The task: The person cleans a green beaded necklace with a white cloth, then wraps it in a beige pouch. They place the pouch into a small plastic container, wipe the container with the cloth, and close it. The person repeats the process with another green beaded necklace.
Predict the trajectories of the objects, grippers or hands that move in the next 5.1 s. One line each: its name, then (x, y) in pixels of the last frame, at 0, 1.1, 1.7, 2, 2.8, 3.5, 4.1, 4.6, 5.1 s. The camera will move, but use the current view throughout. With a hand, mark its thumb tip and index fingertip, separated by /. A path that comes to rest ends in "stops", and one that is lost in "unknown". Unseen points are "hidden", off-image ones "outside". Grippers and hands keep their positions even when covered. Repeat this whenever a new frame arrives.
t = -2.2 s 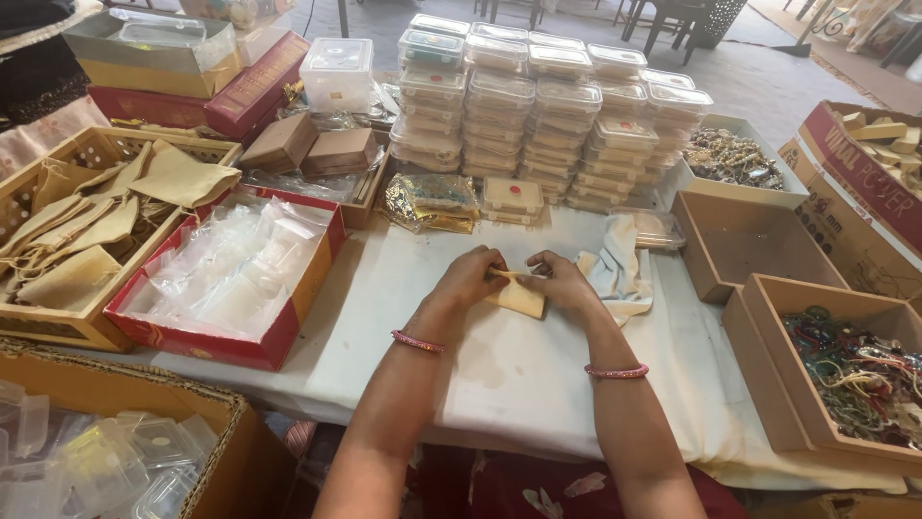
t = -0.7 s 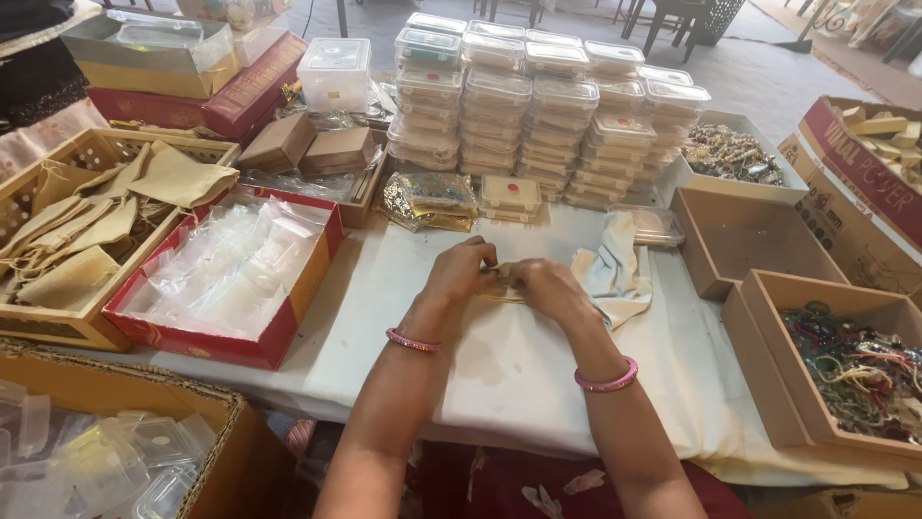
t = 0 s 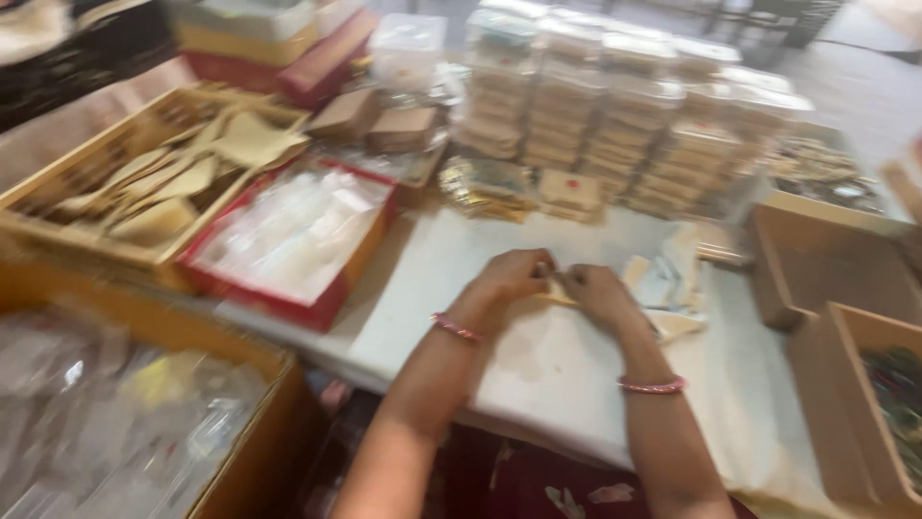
folded beige pouch: (556, 293) (570, 280) (570, 280) (575, 277) (648, 254) stops
white cloth: (668, 281) (683, 267) (687, 270) (692, 276) (692, 258) (610, 207) (580, 235) (603, 273) (609, 251)
clear plastic container with red sticker: hidden hidden (108, 260) (425, 124) (533, 184) (575, 214) (557, 223) (608, 211) (600, 229)
left hand: (544, 288)/(550, 268) (201, 385)/(205, 337) (69, 205)/(75, 189) (450, 160)/(412, 111) (534, 198)/(531, 177) (566, 201)/(602, 201) (540, 200)/(594, 197) (615, 241)/(615, 197) (585, 220)/(616, 213)
right hand: (558, 276)/(570, 286) (686, 272)/(697, 270) (616, 250)/(628, 241) (579, 293)/(576, 262) (667, 265)/(683, 246) (582, 250)/(602, 209) (568, 256)/(570, 215) (614, 233)/(599, 219) (597, 226)/(647, 192)

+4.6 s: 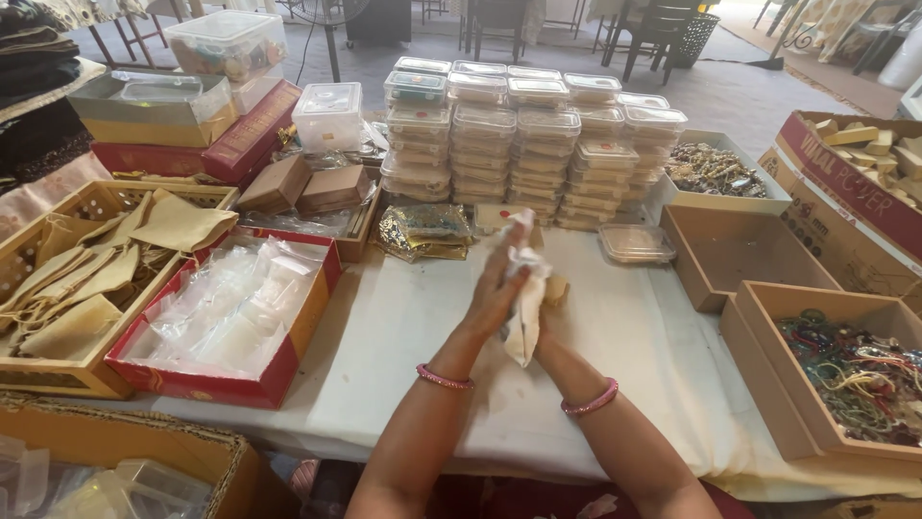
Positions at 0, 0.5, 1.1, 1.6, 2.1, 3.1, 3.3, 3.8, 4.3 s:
white cloth: (526, 300) (521, 281) (513, 260) (475, 274) (519, 273) (486, 273) (485, 290) (492, 265) (549, 269)
clear plastic container with red sticker: (516, 242) (513, 259) (498, 269) (460, 255) (489, 249) (476, 260) (467, 235) (470, 233) (533, 267)
left hand: (526, 269)/(519, 227) (496, 254)/(526, 241) (470, 245)/(515, 242) (446, 237)/(498, 225) (462, 236)/(495, 223) (466, 243)/(502, 227) (445, 232)/(472, 208) (469, 239)/(463, 208) (521, 265)/(549, 250)
right hand: (530, 259)/(515, 248) (508, 257)/(547, 219) (502, 277)/(513, 235) (479, 306)/(470, 266) (526, 275)/(518, 256) (485, 298)/(484, 260) (491, 303)/(479, 288) (495, 299)/(487, 274) (558, 255)/(584, 221)

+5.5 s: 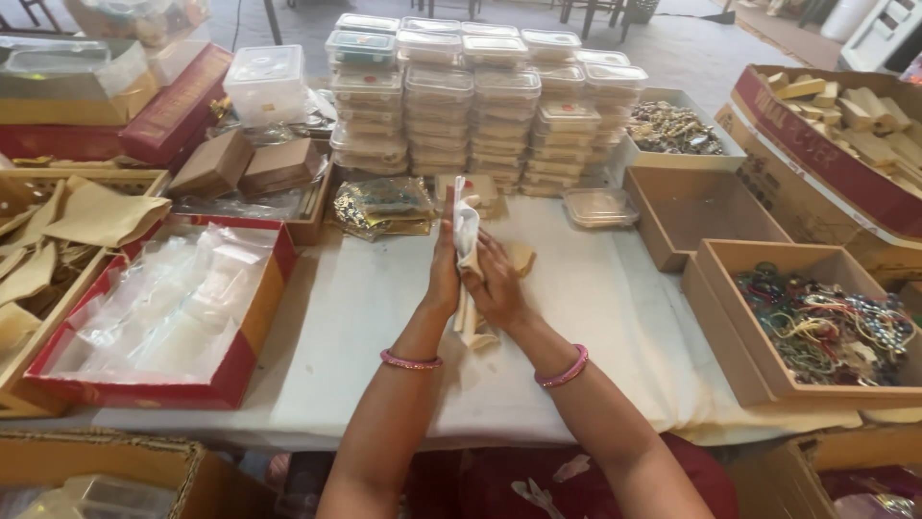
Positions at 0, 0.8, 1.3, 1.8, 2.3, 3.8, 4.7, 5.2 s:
white cloth: (470, 267) (463, 290) (477, 243) (468, 249) (483, 253) (455, 243) (490, 231) (460, 249)
clear plastic container with red sticker: (460, 216) (450, 216) (449, 229) (455, 221) (462, 225) (427, 213) (450, 221) (435, 215)
left hand: (442, 218)/(449, 183) (412, 213)/(456, 196) (430, 218)/(473, 215) (440, 218)/(462, 196) (433, 217)/(476, 204) (431, 215)/(455, 197) (446, 226)/(448, 195) (427, 216)/(459, 204)
right hand: (463, 270)/(465, 235) (469, 266)/(458, 262) (454, 259)/(451, 231) (466, 256)/(468, 217) (471, 244)/(482, 210) (459, 265)/(455, 240) (489, 229)/(506, 210) (460, 261)/(461, 249)

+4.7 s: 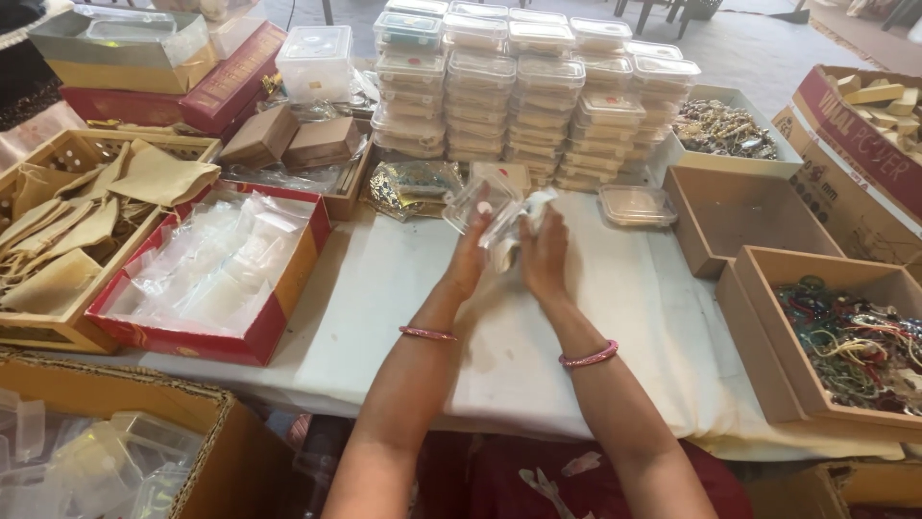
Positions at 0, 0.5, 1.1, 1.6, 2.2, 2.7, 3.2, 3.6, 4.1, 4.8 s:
white cloth: (524, 223) (493, 239) (498, 277) (547, 219) (534, 217) (539, 214) (529, 214) (497, 222) (535, 213) (523, 223)
clear plastic container with red sticker: (486, 211) (472, 204) (480, 206) (523, 236) (511, 233) (510, 235) (505, 233) (481, 228) (504, 234) (503, 231)
left hand: (481, 215)/(486, 184) (464, 204)/(496, 195) (496, 218)/(480, 181) (516, 226)/(534, 228) (484, 208)/(525, 209) (486, 211)/(521, 208) (481, 210)/(518, 208) (469, 208)/(505, 210) (476, 208)/(517, 210) (480, 212)/(510, 209)
right hand: (524, 221)/(543, 204) (492, 251)/(495, 239) (497, 247)/(488, 257) (543, 214)/(560, 198) (538, 225)/(543, 205) (532, 228)/(532, 213) (521, 233)/(518, 219) (486, 256)/(481, 230) (523, 230)/(525, 212) (515, 241)/(517, 233)

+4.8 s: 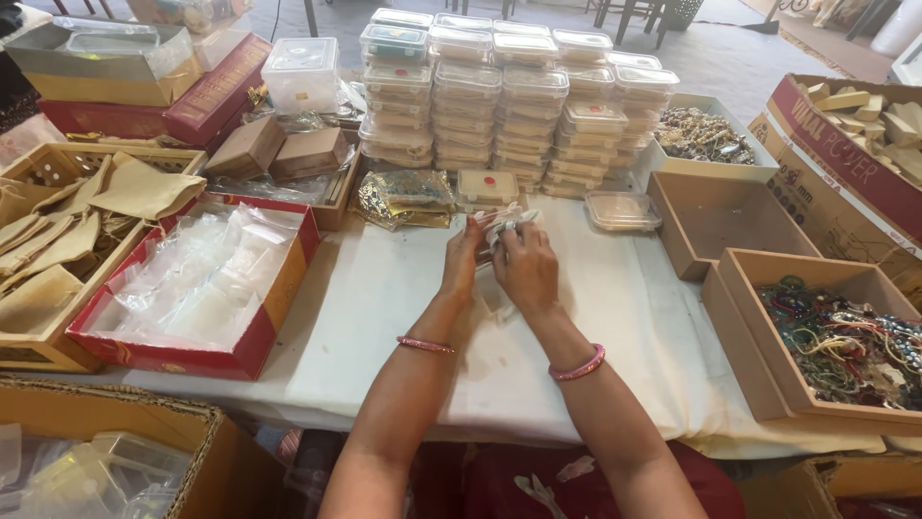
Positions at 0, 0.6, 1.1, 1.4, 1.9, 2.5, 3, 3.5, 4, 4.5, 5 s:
white cloth: (510, 226) (471, 247) (506, 235) (511, 282) (531, 242) (551, 220) (486, 236) (465, 242) (511, 233) (508, 223) (498, 229)
clear plastic container with red sticker: (490, 235) (454, 215) (499, 210) (524, 227) (472, 210) (497, 216) (453, 216) (435, 207) (472, 200) (482, 210) (470, 208)
left hand: (467, 217)/(496, 214) (429, 207)/(460, 201) (502, 238)/(495, 209) (514, 257)/(504, 209) (455, 220)/(463, 199) (512, 241)/(435, 197) (457, 213)/(475, 203) (431, 212)/(462, 199) (448, 214)/(486, 201) (464, 220)/(499, 210) (465, 220)/(482, 207)
right hand: (502, 245)/(504, 236) (468, 266)/(467, 252) (495, 249)/(493, 230) (508, 257)/(503, 257) (557, 217)/(543, 208) (542, 230)/(557, 204) (475, 258)/(496, 207) (462, 282)/(458, 228) (474, 266)/(469, 227) (482, 255)/(479, 212) (485, 251)/(493, 231)

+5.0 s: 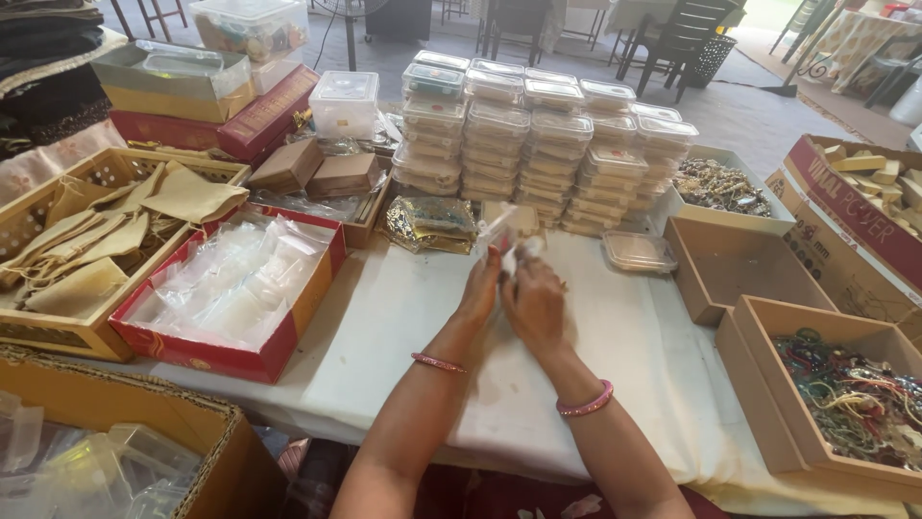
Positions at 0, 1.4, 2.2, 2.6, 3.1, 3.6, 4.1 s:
white cloth: (521, 257) (546, 240) (504, 254) (552, 237) (569, 237) (505, 261) (574, 233)
clear plastic container with red sticker: (496, 235) (499, 235) (464, 216) (514, 256) (540, 249) (489, 229) (539, 256)
left hand: (490, 245)/(506, 234) (516, 268)/(508, 231) (451, 228)/(493, 228) (496, 244)/(532, 244) (519, 250)/(538, 232) (466, 238)/(504, 229) (536, 267)/(547, 247)
right hand: (508, 277)/(517, 258) (532, 258)/(537, 233) (476, 293)/(481, 248) (527, 262)/(541, 224) (555, 251)/(578, 223) (496, 287)/(495, 268) (567, 252)/(580, 237)

